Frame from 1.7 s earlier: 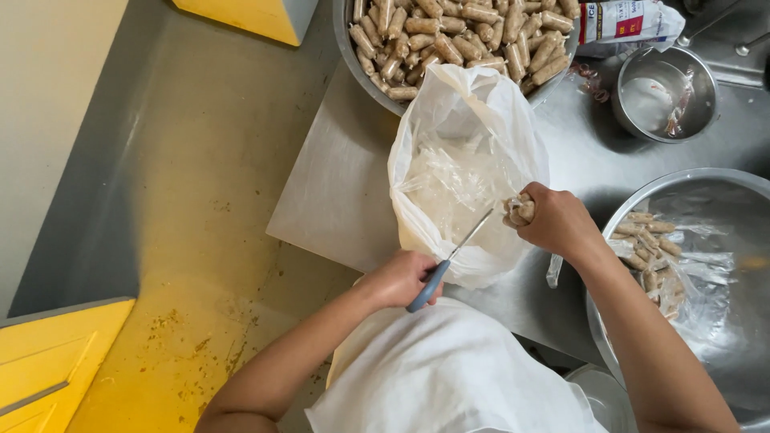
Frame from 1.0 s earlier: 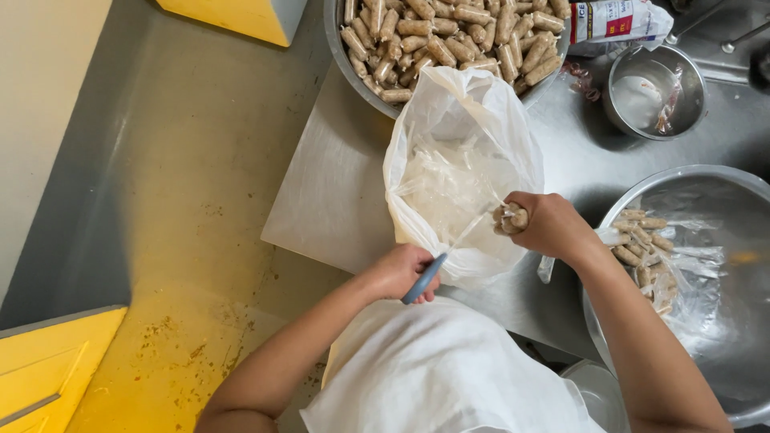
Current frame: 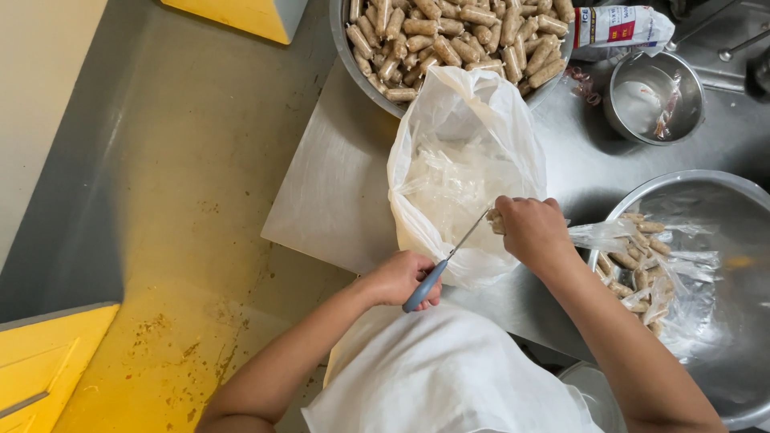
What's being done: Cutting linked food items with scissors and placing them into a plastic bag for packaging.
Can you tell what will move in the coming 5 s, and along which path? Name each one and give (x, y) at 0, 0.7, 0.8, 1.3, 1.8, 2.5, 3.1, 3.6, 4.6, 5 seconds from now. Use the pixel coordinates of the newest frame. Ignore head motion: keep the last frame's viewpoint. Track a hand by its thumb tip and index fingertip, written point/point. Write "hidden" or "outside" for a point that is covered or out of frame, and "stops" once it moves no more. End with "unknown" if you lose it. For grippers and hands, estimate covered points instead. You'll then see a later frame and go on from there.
blue-handled scissors: (445, 261) (498, 272) (496, 267) (485, 263) (481, 261) (480, 262) (474, 264) (458, 262) (539, 267) (557, 273)
bunch of sausage links: (498, 220) (572, 171) (570, 175) (564, 180) (551, 188) (549, 194) (544, 205) (578, 22) hidden hidden
bunch of sausage links: hidden hidden hidden hidden hidden hidden hidden hidden (659, 247) (641, 281)
left hand: (439, 291)/(437, 290) (504, 305)/(503, 309) (502, 300)/(500, 305) (494, 292)/(492, 299) (486, 292)/(482, 294) (486, 294)/(484, 293) (483, 293)/(485, 300) (465, 287)/(465, 297) (549, 293)/(542, 301) (568, 297)/(561, 303)
right hand: (517, 233)/(503, 216) (577, 159)/(573, 155) (574, 162)/(571, 157) (566, 165)/(564, 163) (551, 175)/(555, 171) (547, 181)/(552, 179) (533, 189)/(546, 201) (673, 22)/(673, 23) (653, 265)/(661, 249) (636, 292)/(636, 272)

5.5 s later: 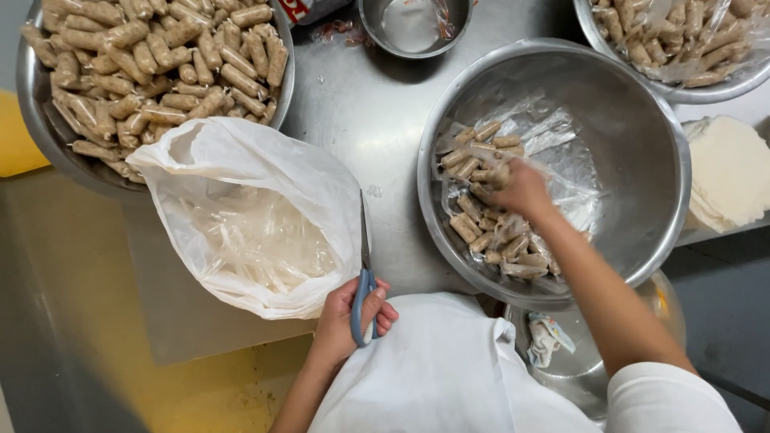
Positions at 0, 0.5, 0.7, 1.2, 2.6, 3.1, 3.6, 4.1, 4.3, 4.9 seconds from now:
blue-handled scissors: (366, 271) (372, 288) (330, 289) (278, 314) (262, 325) (242, 330) (257, 340) (274, 326) (273, 324) (278, 303)
bunch of sausage links: (493, 178) (454, 172) (382, 197) (292, 229) (300, 241) (295, 254) (253, 190) (255, 208) (258, 210) (282, 202)
left hand: (384, 290)/(388, 294) (379, 322)/(374, 307) (341, 327)/(331, 309) (288, 348)/(283, 344) (270, 361)/(271, 359) (252, 353)/(262, 353) (269, 372)/(292, 370) (289, 357)/(304, 355) (287, 354)/(306, 351) (292, 322)/(306, 324)
right hand: (490, 202)/(501, 168) (438, 200)/(441, 165) (386, 225)/(377, 187) (315, 248)/(301, 222) (324, 235)/(313, 227) (314, 257)/(305, 236) (243, 188)/(243, 162) (234, 204)/(250, 178) (237, 207)/(255, 183) (268, 191)/(283, 174)

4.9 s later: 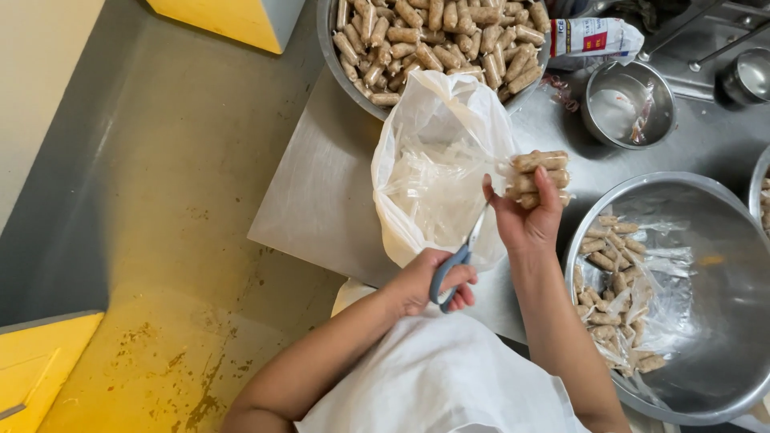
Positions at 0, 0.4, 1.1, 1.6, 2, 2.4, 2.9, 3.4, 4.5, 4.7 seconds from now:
blue-handled scissors: (466, 250) (458, 195) (477, 260) (467, 258) (464, 264) (431, 258) (390, 228) (344, 141) (381, 174) (352, 126)
white plastic bag: (442, 173) (442, 173) (442, 173) (442, 173) (442, 173) (442, 173) (442, 173) (442, 173) (469, 201) (460, 206)
bunch of sausage links: (538, 178) (524, 192) (549, 181) (536, 195) (528, 204) (507, 207) outside hidden hidden hidden
left hand: (477, 271)/(475, 280) (478, 222)/(457, 184) (486, 288)/(481, 286) (473, 291)/(468, 290) (470, 293)/(468, 295) (439, 274)/(441, 285) (400, 246)/(405, 257) (372, 162)/(357, 148) (382, 206)/(389, 182) (364, 158)/(364, 135)
right hand: (540, 164)/(536, 158) (528, 180)/(518, 171) (553, 170)/(539, 170) (539, 185)/(529, 181) (531, 191)/(524, 193) (485, 206)/(507, 195) (508, 25)/(505, 16) (499, 104)/(505, 103) (490, 152)/(490, 126) (489, 169)/(478, 163)

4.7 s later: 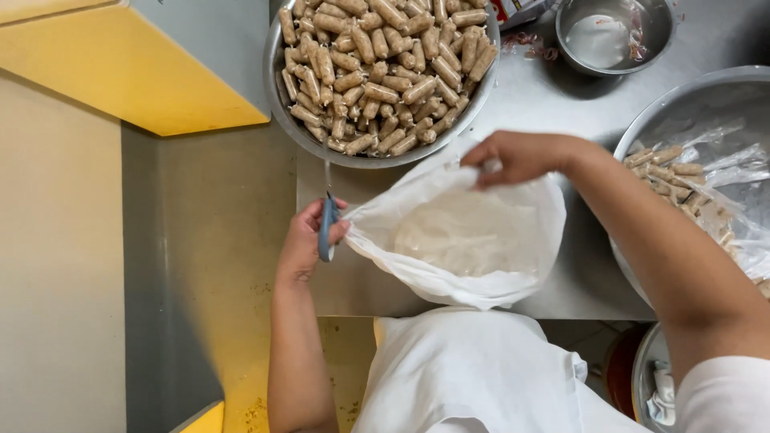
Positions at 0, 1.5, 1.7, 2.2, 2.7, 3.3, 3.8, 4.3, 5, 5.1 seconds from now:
blue-handled scissors: (328, 202) (482, 220) (519, 222) (549, 236) (550, 248) (545, 248) (557, 245) (556, 249) (540, 261) (528, 262)
white plastic bag: (463, 226) (444, 204) stops
bunch of sausage links: hidden (749, 256) (727, 254) (740, 234) (759, 245) (730, 272) (769, 243) (731, 263) (720, 217) (724, 214)
left hand: (352, 226)/(344, 203) (492, 245)/(480, 218) (521, 250)/(515, 223) (550, 261)/(545, 233) (547, 269)/(546, 239) (532, 270)/(542, 240) (532, 268)/(550, 234) (530, 269)/(549, 236) (509, 284)/(529, 249) (507, 285)/(519, 251)
right hand: (475, 183)/(462, 180) outside (733, 273)/(734, 260) (728, 243)/(738, 245) (751, 256)/(759, 241) (741, 293)/(746, 284) (747, 263)/(757, 254) (744, 278)/(735, 262) (721, 237)/(725, 211) (732, 229)/(743, 213)

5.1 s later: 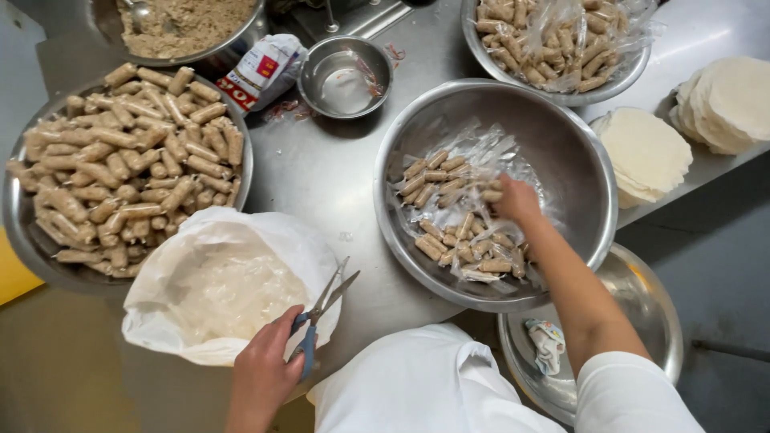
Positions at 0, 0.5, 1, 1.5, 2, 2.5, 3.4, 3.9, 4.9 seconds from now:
blue-handled scissors: (313, 316) (308, 345) (247, 375) (260, 371) (254, 374) (253, 382) (212, 404) (270, 360) (271, 348)
bunch of sausage links: (491, 191) (344, 227) (276, 277) (273, 293) (276, 284) (263, 280) (226, 264) (242, 248) (264, 244)
left hand: (301, 347)/(297, 311) (322, 379)/(310, 355) (266, 406)/(263, 407) (270, 406)/(269, 406) (268, 406)/(269, 405) (263, 419)/(266, 409) outside/(244, 417) (287, 381)/(301, 377) (289, 371)/(299, 365)
right hand: (500, 202)/(503, 186) (343, 254)/(341, 227) (287, 303)/(277, 279) (287, 329)/(273, 299) (292, 302)/(279, 285) (277, 302)/(269, 279) (219, 274)/(218, 267) (227, 244)/(223, 236) (238, 245)/(263, 228)

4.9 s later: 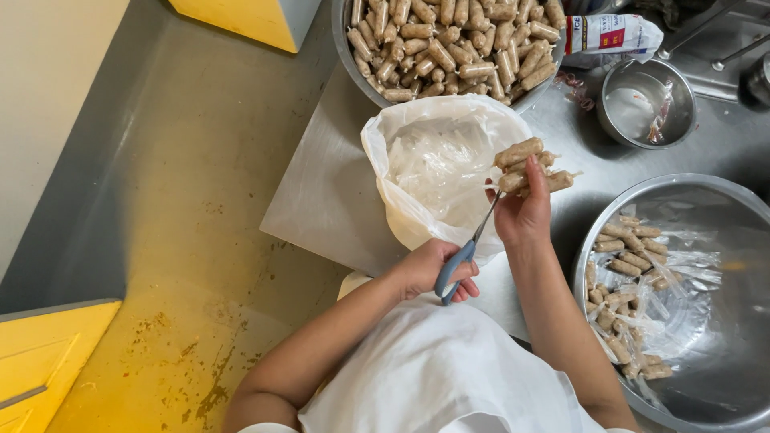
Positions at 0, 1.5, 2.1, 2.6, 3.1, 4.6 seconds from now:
blue-handled scissors: (472, 243) (465, 239) (455, 231) (413, 201) (437, 172) (579, 241)
bunch of sausage links: (529, 168) (527, 173) (520, 174) (495, 16) hidden hidden
left hand: (478, 271)/(475, 273) (471, 263)/(475, 269) (459, 254)/(462, 260) (426, 220)/(426, 228) (448, 195)/(450, 200) (590, 263)/(577, 261)
right hand: (534, 153)/(527, 155) (532, 178)/(521, 147) (519, 175)/(514, 151) (533, 19)/outside (701, 272)/(701, 262) (665, 270)/(674, 277)

